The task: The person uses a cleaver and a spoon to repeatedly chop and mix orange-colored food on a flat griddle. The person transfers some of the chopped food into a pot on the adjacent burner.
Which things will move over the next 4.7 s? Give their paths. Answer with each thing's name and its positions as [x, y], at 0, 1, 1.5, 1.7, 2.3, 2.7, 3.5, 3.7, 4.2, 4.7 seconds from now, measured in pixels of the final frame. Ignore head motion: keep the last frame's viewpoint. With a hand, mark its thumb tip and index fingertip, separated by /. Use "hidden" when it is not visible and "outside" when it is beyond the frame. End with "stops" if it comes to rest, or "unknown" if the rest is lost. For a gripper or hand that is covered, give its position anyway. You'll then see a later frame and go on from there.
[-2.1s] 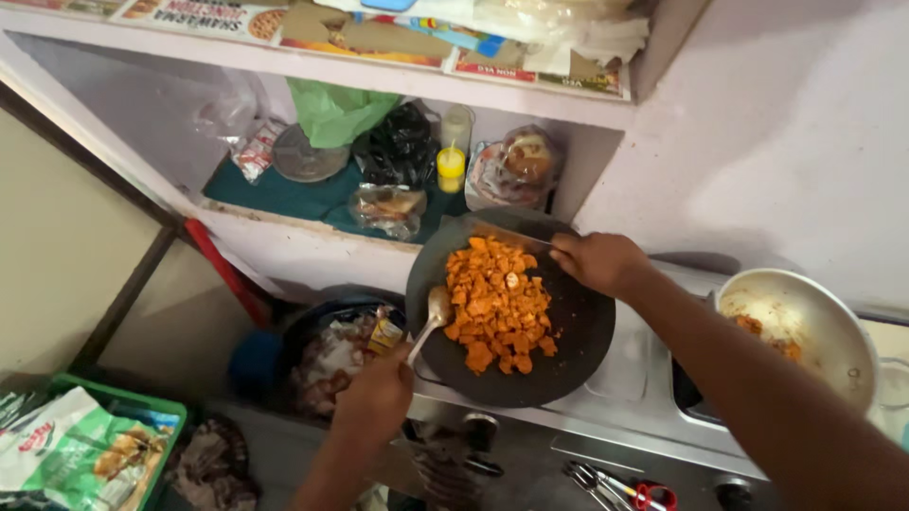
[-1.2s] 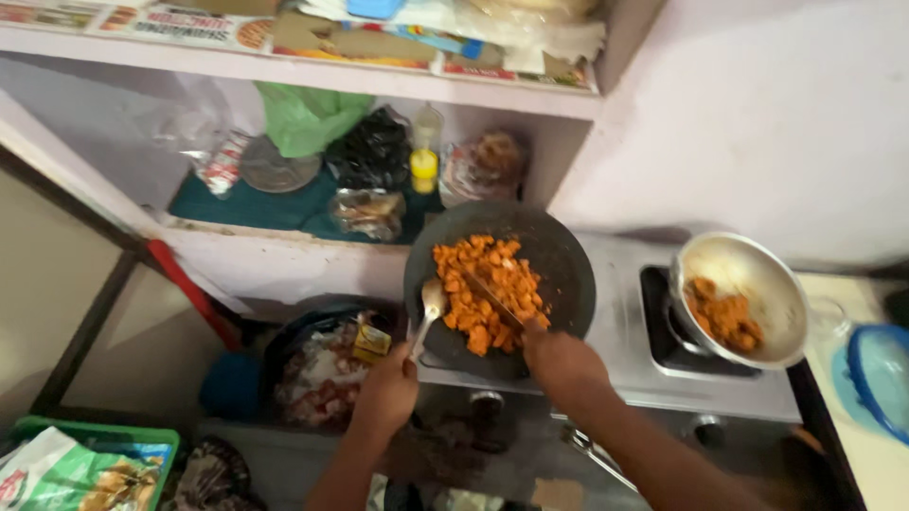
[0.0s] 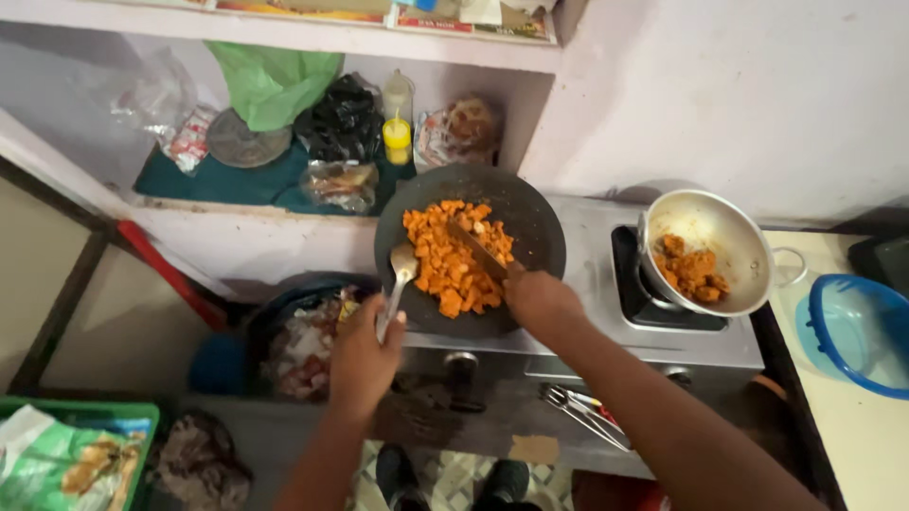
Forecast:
steel cleaver: [480, 251] [512, 242] [519, 265] [518, 258] [562, 241] [531, 279] [510, 215] [483, 254] [493, 315] [492, 273]
metal spoon: [398, 285] [393, 302] [393, 302] [393, 302] [393, 302] [398, 290] [393, 263] stops
left hand: [401, 314]/[382, 297] [403, 401]/[371, 393] [459, 374]/[440, 378] [458, 376]/[441, 385] [461, 397]/[469, 380] [383, 324]/[359, 318] [368, 304]/[372, 292] [370, 309]/[374, 302] [363, 296]/[369, 293] [363, 306]/[368, 303]
right hand: [512, 269]/[520, 270] [541, 269]/[544, 267] [546, 289]/[551, 289] [545, 286]/[552, 297] [581, 270]/[581, 277] [541, 308]/[536, 316] [528, 263]/[543, 264] [494, 296]/[507, 293] [524, 340]/[533, 332] [536, 305]/[543, 298]

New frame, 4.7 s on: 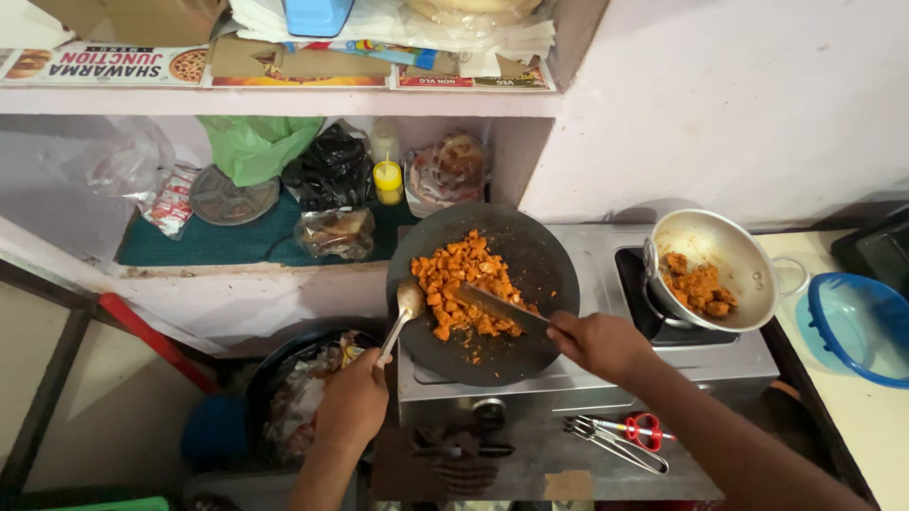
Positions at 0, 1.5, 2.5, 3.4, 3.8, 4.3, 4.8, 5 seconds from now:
steel cleaver: [504, 308] [530, 263] [499, 278] [486, 267] [492, 272] [516, 271] [506, 283] [525, 227]
metal spoon: [401, 318] [399, 324] [402, 327] [403, 324] [403, 323] [425, 286] [416, 295] [406, 302]
left hand: [379, 365]/[382, 359] [377, 373]/[383, 368] [379, 374]/[384, 372] [381, 375]/[385, 373] [383, 372]/[387, 368] [403, 325]/[411, 326] [393, 337]/[396, 336] [384, 340]/[385, 341]
right hand: [554, 336]/[560, 327] [556, 303]/[567, 303] [523, 328]/[531, 307] [514, 301]/[523, 300] [521, 304]/[529, 302] [542, 311]/[550, 308] [532, 315]/[537, 313] [547, 283]/[555, 285]

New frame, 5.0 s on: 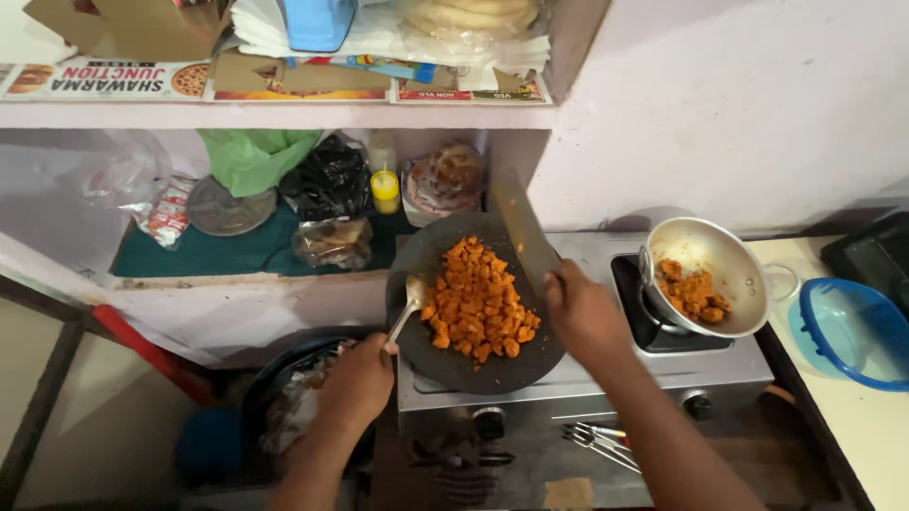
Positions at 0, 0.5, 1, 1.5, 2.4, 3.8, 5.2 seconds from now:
steel cleaver: [525, 234] [505, 283] [503, 294] [503, 271] [500, 269] [481, 296] [475, 315]
metal spoon: [409, 308] [400, 314] [441, 304] [416, 308] [397, 336] [409, 318] [400, 346]
left hand: [387, 346]/[389, 347] [380, 360]/[383, 359] [422, 345]/[425, 344] [394, 349]/[398, 348] [379, 380]/[381, 381] [396, 370]/[401, 368] [392, 400]/[396, 398]
right hand: [547, 289]/[556, 291] [535, 312]/[547, 313] [527, 330]/[538, 331] [527, 312]/[539, 313] [532, 304]/[541, 303] [515, 335]/[516, 319] [520, 340]/[523, 329]

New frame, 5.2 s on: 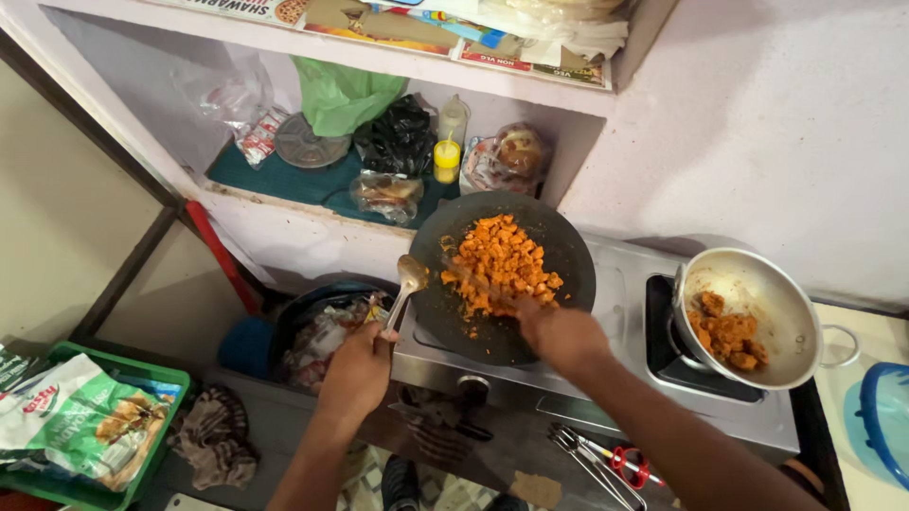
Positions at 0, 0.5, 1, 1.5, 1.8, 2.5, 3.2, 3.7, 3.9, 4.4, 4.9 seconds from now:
steel cleaver: [487, 287] [534, 257] [525, 251] [533, 252] [529, 271] [537, 271] [550, 271] [507, 250] [530, 214] [528, 251] [528, 261]
metal spoon: [405, 290] [415, 279] [414, 265] [416, 274] [411, 274] [422, 275] [420, 278] [421, 275] [420, 276] [424, 274] [436, 217]
left hand: [382, 333]/[389, 335] [393, 318]/[393, 320] [383, 301]/[386, 298] [385, 311]/[388, 315] [386, 309]/[387, 317] [391, 314]/[391, 320] [389, 316]/[391, 324] [389, 314]/[392, 322] [390, 312]/[392, 319] [394, 310]/[393, 319] [401, 251]/[412, 244]
right hand: [523, 322]/[531, 314] [554, 285]/[557, 293] [546, 294]/[561, 293] [552, 289]/[568, 299] [541, 299]/[557, 309] [551, 305]/[563, 310] [548, 313]/[553, 322] [520, 286]/[535, 286] [540, 265]/[551, 275] [537, 282]/[551, 290] [541, 298]/[556, 310]

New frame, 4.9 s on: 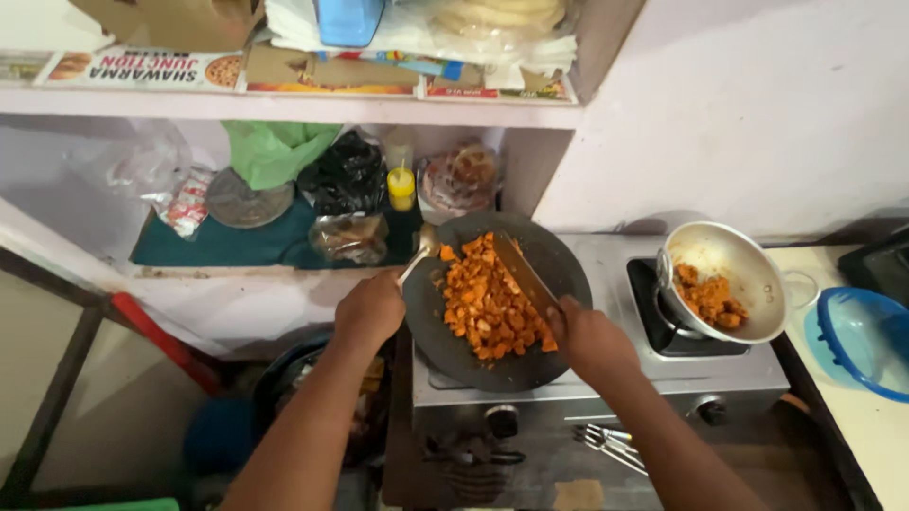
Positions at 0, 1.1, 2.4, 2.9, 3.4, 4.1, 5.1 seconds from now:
steel cleaver: [527, 275] [503, 242] [499, 287] [513, 282] [524, 258] [516, 278] [529, 263]
metal spoon: [420, 251] [442, 264] [410, 302] [417, 306] [411, 315] [406, 311] [413, 313]
left hand: [394, 295]/[401, 285] [414, 290]/[416, 299] [389, 348]/[389, 354] [395, 353]/[395, 355] [388, 358]/[389, 360] [393, 368]/[392, 370] [393, 362]/[394, 366]
right hand: [551, 309]/[564, 315] [538, 263]/[548, 263] [527, 322]/[538, 323] [536, 309]/[549, 309] [551, 291]/[560, 290] [552, 297]/[555, 294] [564, 283]/[574, 286]

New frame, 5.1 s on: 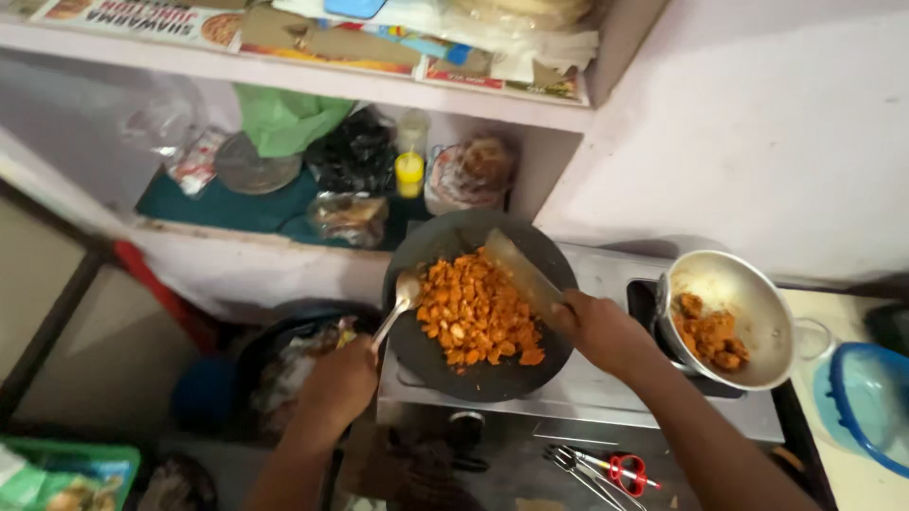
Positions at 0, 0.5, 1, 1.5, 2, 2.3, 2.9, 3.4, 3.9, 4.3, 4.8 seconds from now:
steel cleaver: [525, 277] [543, 361] [505, 297] [512, 254] [495, 275] [485, 296] [493, 280] [492, 300] [503, 283] [487, 287] [519, 269]
pile of chopped orange food: [477, 309] [475, 303] [466, 299] [461, 296] [462, 295] [465, 298] [467, 299] [465, 296] [472, 304] stops
right hand: [557, 305]/[568, 309] [539, 399]/[534, 405] [501, 356]/[518, 336] [528, 313]/[541, 313] [512, 327]/[528, 331] [517, 333]/[531, 333] [524, 323]/[537, 320] [518, 333]/[531, 331] [528, 317]/[541, 318] [513, 317]/[527, 315] [547, 302]/[558, 299]

